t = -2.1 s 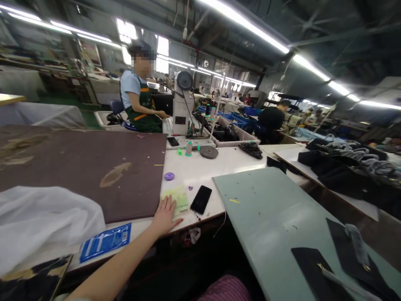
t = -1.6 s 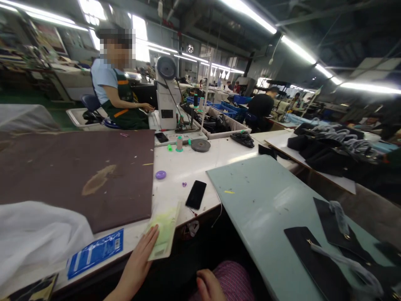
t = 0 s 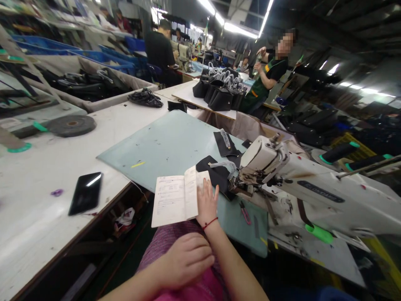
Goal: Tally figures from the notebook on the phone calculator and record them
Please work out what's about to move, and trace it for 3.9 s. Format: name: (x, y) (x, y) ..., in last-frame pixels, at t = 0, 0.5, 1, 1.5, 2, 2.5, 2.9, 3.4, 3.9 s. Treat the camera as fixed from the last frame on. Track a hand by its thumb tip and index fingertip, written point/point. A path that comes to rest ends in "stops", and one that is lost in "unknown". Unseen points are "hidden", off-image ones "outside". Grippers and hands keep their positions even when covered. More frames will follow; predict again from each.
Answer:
pen with black cap: hidden (193, 188) (204, 182) (210, 219) (240, 214) (216, 202) (214, 204) (214, 204) (217, 207)
left hand: (202, 271)/(214, 265) (180, 224)/(189, 212) (182, 209)/(189, 198) (194, 218)/(200, 211) (189, 201)/(189, 198) (198, 202)/(200, 198) stops
right hand: (194, 199)/(196, 187) (194, 196)/(195, 186) (206, 186)/(201, 182) (202, 207)/(200, 212) (234, 205)/(226, 204) (207, 197)/(208, 203) stops

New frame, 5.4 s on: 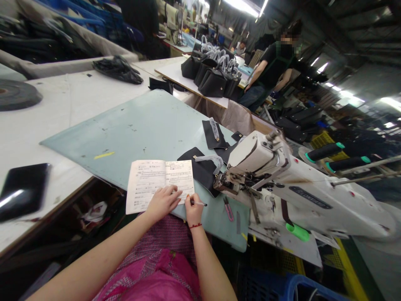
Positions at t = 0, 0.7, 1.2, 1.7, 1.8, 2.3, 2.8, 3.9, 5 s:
pen with black cap: (197, 202) (199, 204) (199, 203) (205, 200) (207, 202) (193, 211) (192, 217) (196, 220) (163, 169)
left hand: (179, 199)/(181, 193) (179, 199)/(181, 193) (178, 198)/(181, 193) (177, 197)/(180, 188) (176, 198)/(178, 185) (171, 213)/(174, 192) (168, 215)/(170, 191) (165, 206)/(174, 193) (71, 188)/(45, 179)
right hand: (188, 196)/(188, 202) (190, 196)/(190, 202) (190, 196)/(190, 202) (201, 195)/(195, 195) (203, 196)/(197, 197) (179, 209)/(179, 212) (178, 213)/(177, 216) (189, 214)/(187, 212) (160, 185)/(162, 175)

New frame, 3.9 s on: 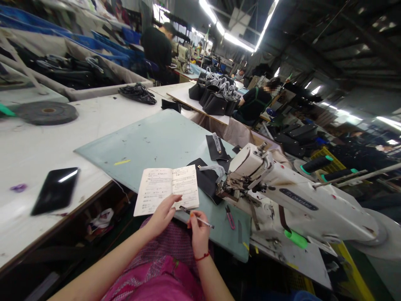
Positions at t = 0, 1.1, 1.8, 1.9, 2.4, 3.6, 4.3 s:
black smartphone: (55, 191) (55, 191) (59, 183) (64, 182) (181, 211) (198, 217) (195, 216)
pen with black cap: (200, 220) (172, 175) (171, 179) stops
left hand: (173, 207)/(181, 196) (98, 187)/(80, 179) (77, 180)/(55, 168) (82, 181)/(58, 166) (189, 212)/(178, 198) (191, 216)/(187, 201) (188, 216)/(184, 200)
right hand: (195, 214)/(192, 213) (168, 189)/(171, 181) (177, 201)/(182, 190) (178, 202)/(183, 191) (180, 234)/(192, 211) (201, 233)/(208, 208) (198, 233)/(206, 207)

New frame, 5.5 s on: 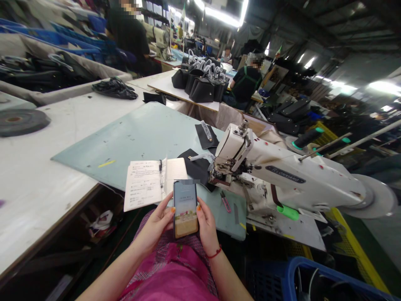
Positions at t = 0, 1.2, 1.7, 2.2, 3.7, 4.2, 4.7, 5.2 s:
black smartphone: (185, 208) (182, 213) (185, 213) (187, 214) (203, 221) (218, 226) (231, 231) (228, 231)
left hand: (176, 208)/(172, 194) (173, 213)/(176, 203) (177, 214)/(178, 203) (178, 214)/(178, 203) (194, 220)/(194, 210) (211, 225)/(208, 214) (224, 228)/(219, 216) (221, 227)/(217, 214)
right hand: (198, 208)/(197, 197) (195, 210)/(191, 203) (188, 216)/(194, 203) (188, 217)/(196, 203) (209, 212)/(211, 200) (226, 218)/(226, 207) (242, 227)/(237, 217) (241, 228)/(236, 217)

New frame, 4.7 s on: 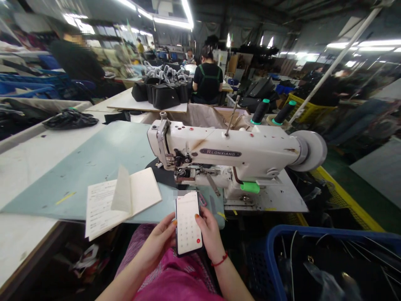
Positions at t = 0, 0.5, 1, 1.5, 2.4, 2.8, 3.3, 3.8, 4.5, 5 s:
black smartphone: (189, 222) (184, 223) (163, 226) (149, 232) (147, 225) (150, 224) (154, 222) (157, 220) (153, 221) (152, 221)
left hand: (178, 222)/(180, 212) (173, 223)/(177, 211) (150, 229)/(158, 216) (134, 235)/(144, 221) (133, 227)/(142, 216) (136, 227)/(145, 217) (140, 225)/(147, 216) (143, 223)/(150, 215) (139, 223)/(148, 215) (137, 223)/(148, 214)
right hand: (196, 216)/(194, 207) (193, 217)/(191, 208) (167, 222)/(172, 209) (147, 232)/(157, 213) (147, 224)/(155, 207) (150, 224)/(157, 208) (160, 224)/(160, 205) (156, 221)/(163, 204) (153, 221)/(160, 204) (152, 221)/(160, 204)

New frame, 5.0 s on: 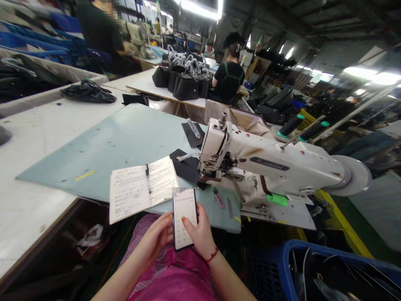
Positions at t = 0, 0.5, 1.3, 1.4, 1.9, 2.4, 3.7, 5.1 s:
black smartphone: (185, 218) (187, 219) (187, 220) (187, 220) (189, 219) (189, 219) (186, 228) (186, 216)
right hand: (185, 219)/(192, 202) (187, 219)/(193, 203) (189, 220)/(193, 205) (189, 219)/(194, 205) (192, 221)/(195, 204) (190, 219)/(196, 204) (198, 194)/(193, 195) (185, 217)/(191, 204)

